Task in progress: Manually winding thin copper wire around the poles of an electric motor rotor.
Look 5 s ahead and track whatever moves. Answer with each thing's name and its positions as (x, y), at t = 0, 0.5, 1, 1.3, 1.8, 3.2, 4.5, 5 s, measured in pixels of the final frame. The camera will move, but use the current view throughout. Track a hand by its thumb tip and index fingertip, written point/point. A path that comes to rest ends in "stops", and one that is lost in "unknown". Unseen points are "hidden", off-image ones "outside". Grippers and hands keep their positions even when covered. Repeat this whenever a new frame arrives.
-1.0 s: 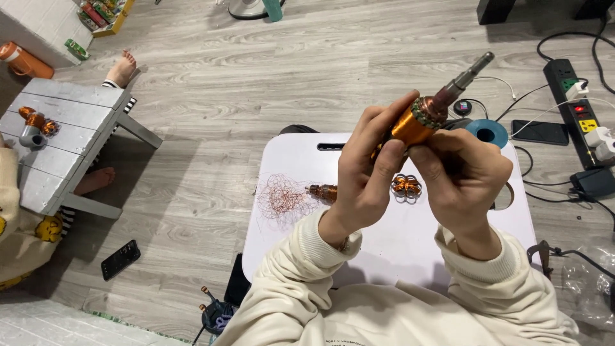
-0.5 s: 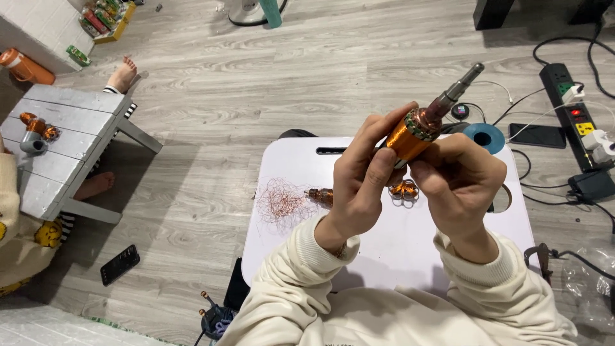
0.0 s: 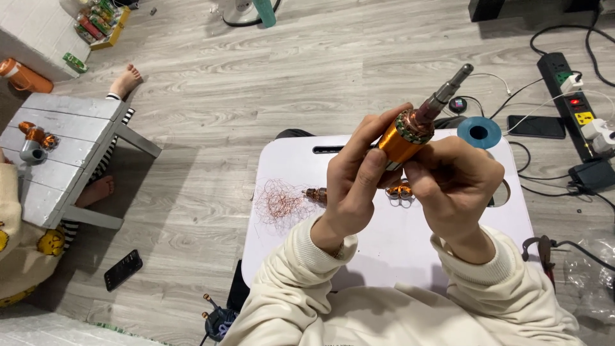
copper-wound motor rotor with long steel shaft: (407, 134) (398, 139) (398, 143) (400, 146) (404, 132) (403, 130) (403, 132) (402, 139)
left hand: (377, 152)/(402, 108) (385, 167)/(398, 117) (386, 169)/(398, 115) (385, 172)/(399, 119) (390, 160)/(396, 104) (376, 149)/(400, 107) (369, 144)/(395, 114) (364, 143)/(397, 121)
right hand: (414, 163)/(418, 163) (401, 167)/(410, 169) (400, 175)/(405, 173) (403, 168)/(406, 169) (405, 152)/(409, 157) (408, 152)/(409, 153) (407, 157)/(401, 156) (403, 165)/(401, 168)

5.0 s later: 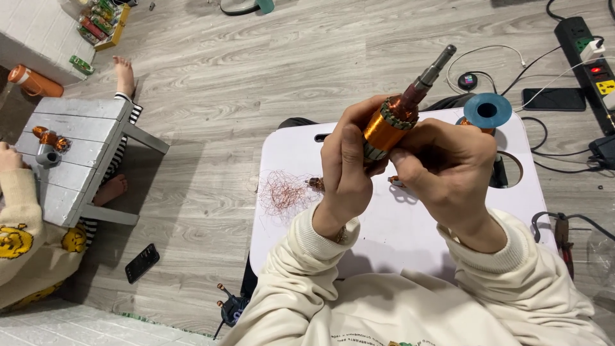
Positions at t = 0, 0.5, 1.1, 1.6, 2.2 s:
left hand: (352, 129)/(388, 103) (377, 140)/(396, 107) (374, 140)/(397, 106) (377, 139)/(395, 98) (377, 146)/(398, 95)
right hand: (397, 149)/(395, 153) (406, 150)/(404, 154) (410, 151)/(401, 148) (410, 152)/(408, 155) (411, 158)/(411, 162)

